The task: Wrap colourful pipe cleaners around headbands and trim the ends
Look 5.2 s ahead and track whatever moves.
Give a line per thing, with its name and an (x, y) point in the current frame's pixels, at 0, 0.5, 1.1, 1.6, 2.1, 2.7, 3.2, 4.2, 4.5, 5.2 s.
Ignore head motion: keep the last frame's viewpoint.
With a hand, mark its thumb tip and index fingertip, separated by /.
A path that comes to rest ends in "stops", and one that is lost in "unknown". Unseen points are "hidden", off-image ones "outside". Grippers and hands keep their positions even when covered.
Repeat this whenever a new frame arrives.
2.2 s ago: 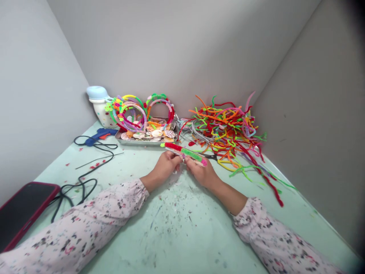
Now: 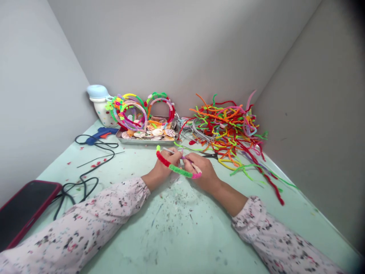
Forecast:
headband wrapped in red, green and pink pipe cleaners: (175, 168) (172, 175) (197, 136) (193, 144) (185, 154) (187, 149) (197, 137) (193, 142) stops
left hand: (182, 152)/(177, 161) (180, 155)/(176, 166) (183, 153)/(181, 150) (184, 154)/(186, 153) (181, 156)/(178, 162) (184, 155)/(180, 163) (185, 155)/(183, 161) (185, 155)/(180, 163) (185, 154)/(181, 164) (185, 154)/(184, 164)
right hand: (186, 161)/(183, 165) (185, 162)/(183, 166) (191, 156)/(188, 161) (190, 157)/(189, 164) (190, 159)/(190, 164) (190, 157)/(191, 165) (190, 159)/(189, 163) stops

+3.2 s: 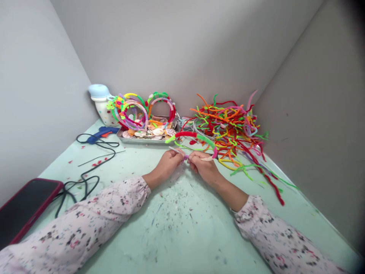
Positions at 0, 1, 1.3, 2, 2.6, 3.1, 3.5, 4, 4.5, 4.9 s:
headband wrapped in red, green and pink pipe cleaners: (198, 136) (194, 142) (194, 142) (194, 143) (198, 142) (197, 136) (197, 136) (194, 140) (197, 141) (197, 142)

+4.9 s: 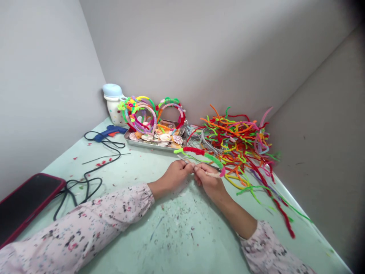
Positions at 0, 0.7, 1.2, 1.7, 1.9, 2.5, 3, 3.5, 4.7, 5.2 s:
headband wrapped in red, green and pink pipe cleaners: (205, 155) (200, 158) (197, 159) (201, 154) (196, 157) (208, 152) (206, 151) (209, 156) (215, 145) (214, 143)
left hand: (195, 164)/(194, 174) (196, 164)/(194, 173) (194, 164)/(189, 174) (195, 165)/(192, 175) (194, 165)/(187, 174) (195, 162)/(185, 175) (195, 165)/(184, 175) (194, 164)/(185, 175) (195, 169)/(193, 171) (194, 168)/(192, 171)

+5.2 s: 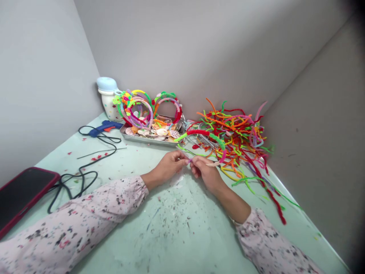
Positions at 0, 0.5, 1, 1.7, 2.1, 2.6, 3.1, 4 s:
headband wrapped in red, green and pink pipe cleaners: (210, 135) (211, 132) (212, 134) (208, 138) (203, 140) (195, 146) (194, 150) (191, 155)

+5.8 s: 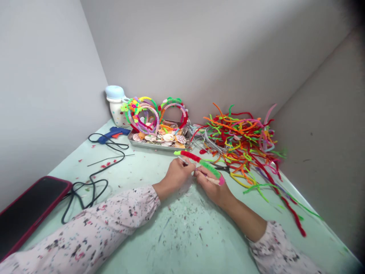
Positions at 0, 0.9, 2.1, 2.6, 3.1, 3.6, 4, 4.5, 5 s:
headband wrapped in red, green and pink pipe cleaners: (201, 162) (208, 158) (199, 161) (200, 163) (202, 162) (203, 156) (210, 150) (207, 155) (200, 162)
left hand: (194, 167)/(191, 172) (195, 164)/(196, 163) (196, 164)/(195, 170) (196, 165)/(195, 170) (195, 164)/(193, 172) (194, 164)/(196, 170) (196, 165)/(194, 174) stops

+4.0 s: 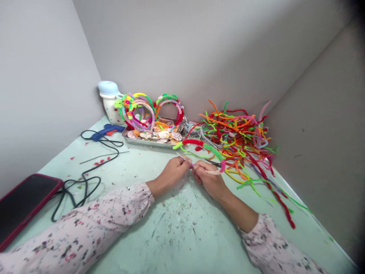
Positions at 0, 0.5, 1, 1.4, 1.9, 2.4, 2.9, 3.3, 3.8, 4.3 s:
headband wrapped in red, green and pink pipe cleaners: (205, 146) (202, 151) (195, 158) (186, 170) (211, 145) (211, 145) (216, 142) (215, 141) (207, 146) (196, 155)
left hand: (191, 161)/(189, 170) (193, 161)/(188, 171) (192, 164)/(188, 172) (191, 163)/(187, 170) (189, 166)/(190, 171) (193, 164)/(193, 163) (194, 163)/(195, 166) (195, 164)/(194, 167) stops
right hand: (195, 167)/(197, 177) (195, 167)/(196, 175) (195, 169)/(195, 175) (195, 169)/(193, 174) (197, 165)/(195, 172) (198, 165)/(196, 170) (198, 164)/(196, 169) (198, 163)/(196, 170) (197, 165)/(195, 171) (196, 167)/(196, 174)

